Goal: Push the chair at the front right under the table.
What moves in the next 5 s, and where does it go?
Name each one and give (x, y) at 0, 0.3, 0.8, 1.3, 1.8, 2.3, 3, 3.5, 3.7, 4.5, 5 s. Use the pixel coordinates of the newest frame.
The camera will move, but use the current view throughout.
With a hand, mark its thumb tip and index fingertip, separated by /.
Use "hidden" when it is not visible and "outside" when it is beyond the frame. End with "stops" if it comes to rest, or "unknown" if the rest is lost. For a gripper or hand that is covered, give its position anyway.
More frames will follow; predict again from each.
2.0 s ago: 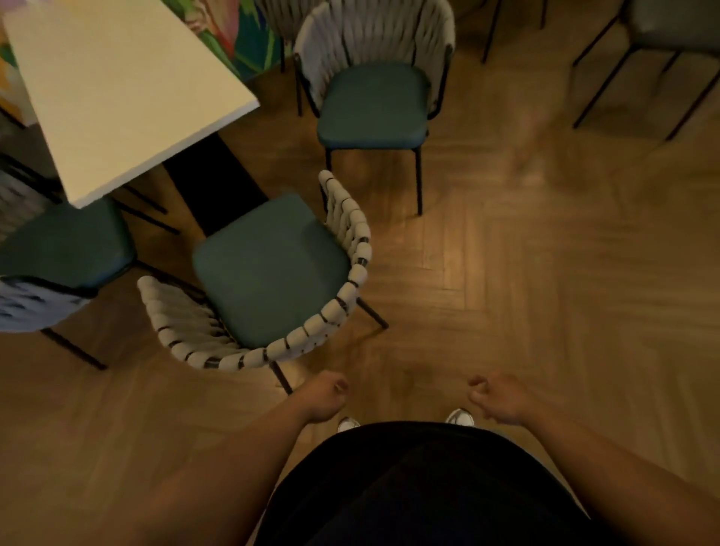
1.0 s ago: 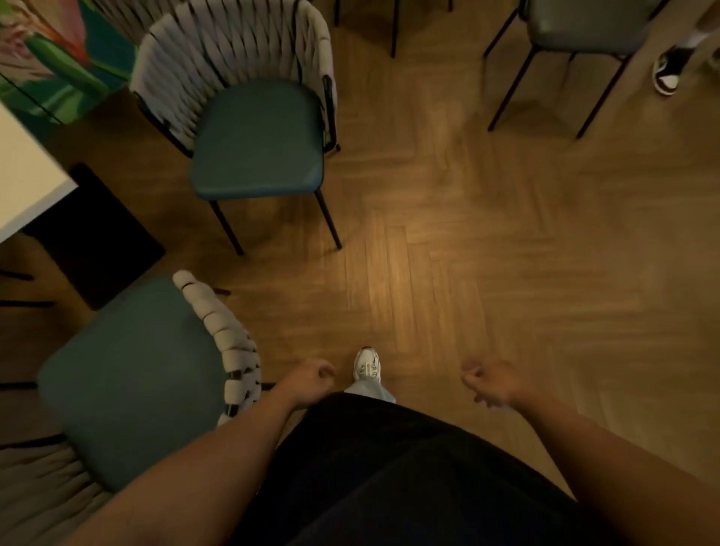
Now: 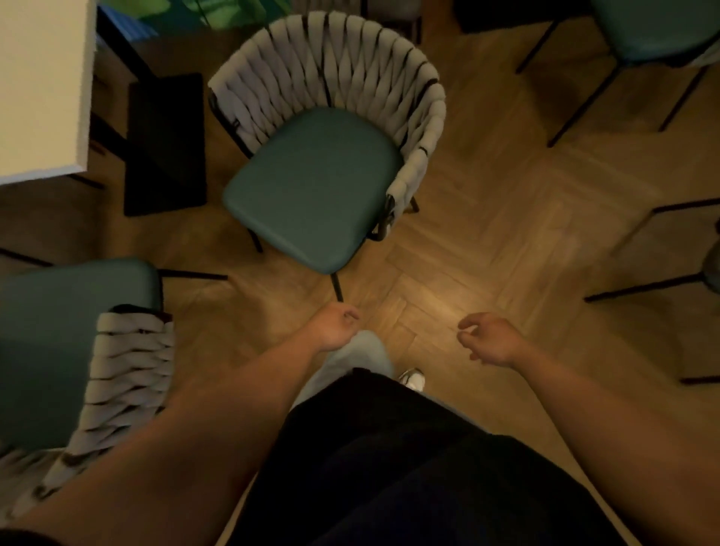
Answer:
green-seat woven chair: (326, 163) (326, 163) (326, 163) (326, 163) (325, 155) (328, 148) (313, 144) (313, 139) (313, 139) (315, 116) (306, 102)
left hand: (355, 324)/(358, 320) (378, 268)/(380, 266) (394, 170)/(399, 173) (440, 132)/(447, 137) (429, 117)/(429, 142) (426, 116)/(426, 142) (367, 155)/(362, 173) (388, 123)/(374, 161) (388, 127)/(375, 163) (375, 119)/(358, 146) (362, 105)/(345, 130)
right hand: (457, 333)/(458, 328) (475, 252)/(474, 251) (464, 133)/(463, 142) (450, 61)/(450, 69) (400, 58)/(397, 56) (405, 59)/(404, 60) (397, 92)/(396, 99) (375, 51)/(379, 61) (375, 52)/(376, 59) (380, 45)/(381, 44) (368, 30)/(366, 32)

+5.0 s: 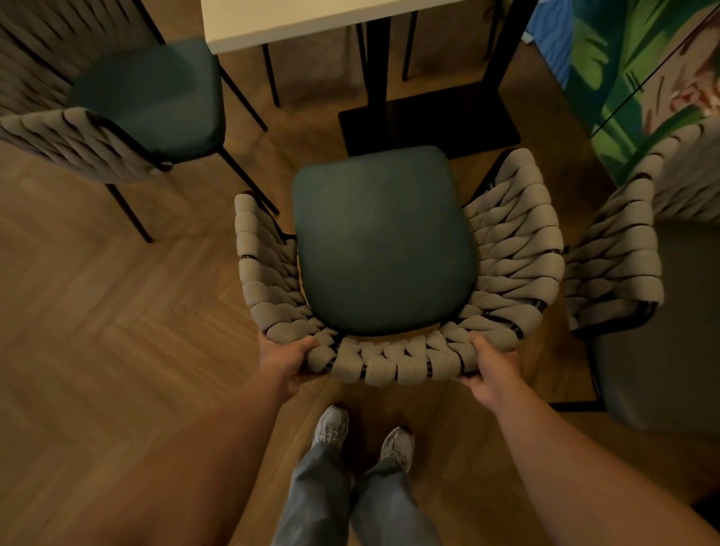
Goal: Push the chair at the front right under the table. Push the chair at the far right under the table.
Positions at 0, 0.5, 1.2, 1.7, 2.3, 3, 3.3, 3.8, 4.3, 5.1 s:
green-seat woven chair: (390, 261) (393, 260) (390, 259) (390, 260) (392, 255) (389, 246) stops
grey-seat woven chair: (655, 298) (655, 298) (655, 298) (655, 298) (655, 298) (655, 298) (655, 298) (655, 298) (655, 298) (686, 295)
left hand: (318, 341)/(284, 320) (325, 343)/(291, 324) (342, 353)/(311, 341) (335, 351)/(302, 335) (342, 340)/(326, 346) (344, 435)/(353, 424) (367, 475)/(367, 471) (474, 482)/(466, 492) (596, 456)/(589, 446) (675, 201)/(688, 186)
right hand: (467, 339)/(484, 335) (468, 340)/(487, 333) (448, 350)/(462, 344) (444, 351)/(456, 344) (454, 340)/(463, 338) (449, 486)/(453, 478) outside outside outside (675, 263)/(673, 269)

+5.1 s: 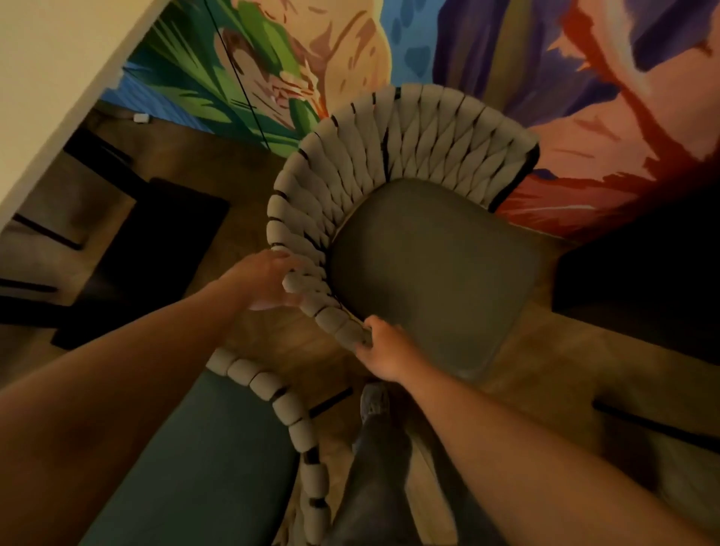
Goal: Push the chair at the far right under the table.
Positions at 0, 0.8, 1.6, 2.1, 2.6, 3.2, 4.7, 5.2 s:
grey-seat woven chair: (414, 242) (430, 244) (451, 252) (454, 250) (449, 252) (454, 272) (454, 278) (434, 265)
left hand: (307, 301)/(308, 265) (348, 321)/(338, 281) (461, 381)/(443, 358) (364, 290)/(323, 295) (361, 292)/(345, 287) (423, 368)/(403, 363) (398, 361)/(381, 366) (443, 366)/(428, 376)
right hand: (354, 342)/(364, 327) (383, 354)/(379, 322) (525, 382)/(512, 364) (464, 374)/(456, 386) (442, 363)/(445, 372) (526, 378)/(529, 375) (512, 386)/(511, 389) (553, 321)/(548, 319)

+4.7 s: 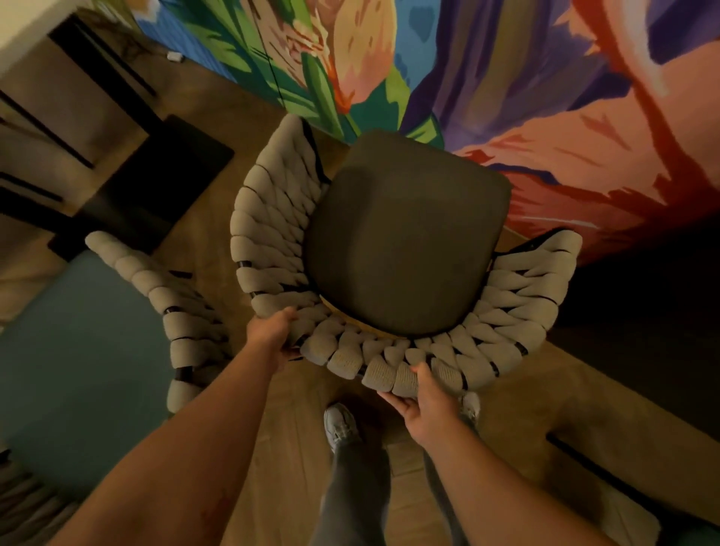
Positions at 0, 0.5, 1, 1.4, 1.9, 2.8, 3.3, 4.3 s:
grey-seat woven chair: (399, 253) (377, 239) (356, 219) (339, 211) (319, 198) (307, 187) (298, 179) (267, 149)
left hand: (295, 311)/(284, 314) (340, 327)/(329, 337) (362, 296)/(345, 314) (366, 269)/(350, 290) (363, 227)/(354, 246) (338, 215)/(325, 219) (325, 199)/(311, 217) (274, 156)/(262, 175)
right hand: (403, 364)/(405, 369) (467, 308)/(466, 307) (463, 241)/(462, 245) (449, 199)/(446, 210) (426, 153)/(424, 162) (400, 136)/(399, 136) (387, 118)/(386, 119) (338, 81)/(344, 88)

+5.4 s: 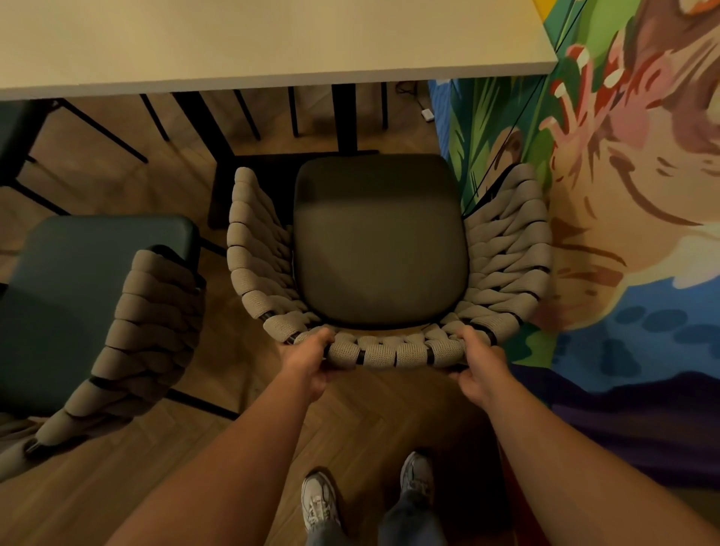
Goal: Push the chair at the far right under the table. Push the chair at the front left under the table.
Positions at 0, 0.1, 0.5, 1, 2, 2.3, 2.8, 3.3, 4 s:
green-seat woven chair: (90, 326) (90, 326) (90, 326) (90, 326) (90, 326) (90, 326) (103, 326) (148, 304) (176, 274)
left hand: (340, 338)/(315, 331) (341, 338)/(314, 333) (314, 355)/(298, 344) (197, 442)/(210, 426) outside outside outside outside outside
right hand: (450, 332)/(463, 335) (451, 333)/(462, 336) (449, 352)/(457, 353) (359, 437)/(361, 428) outside/(12, 464) (9, 449)/(51, 450) (18, 443)/(60, 443) (81, 401)/(131, 397) (119, 338)/(167, 335)

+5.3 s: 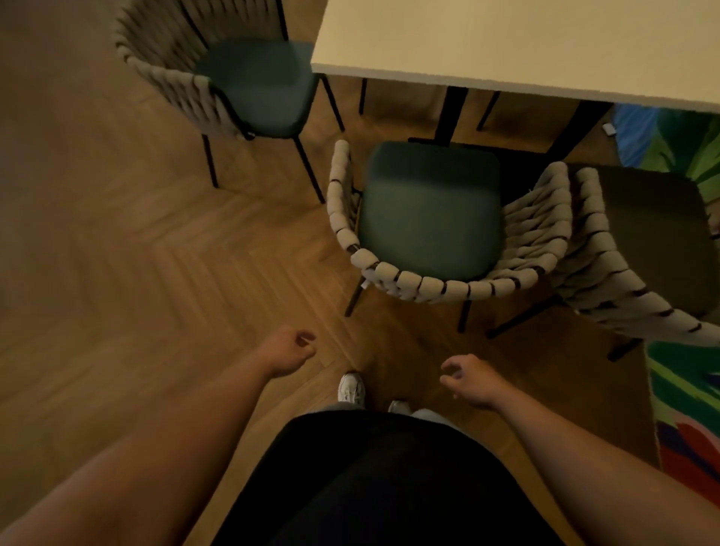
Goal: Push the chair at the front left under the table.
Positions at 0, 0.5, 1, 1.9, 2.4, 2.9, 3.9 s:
left hand: (315, 348)/(313, 339) (259, 390)/(261, 379) (143, 304)/(152, 302) (75, 117)/(86, 121) (30, 52)/(42, 59) (65, 6)/(77, 14) outside
right hand: (439, 377)/(441, 368) (392, 358)/(392, 346) (260, 261)/(269, 259) (166, 115)/(175, 119) (107, 91)/(109, 96) (96, 62)/(98, 65) (135, 24)/(144, 42)

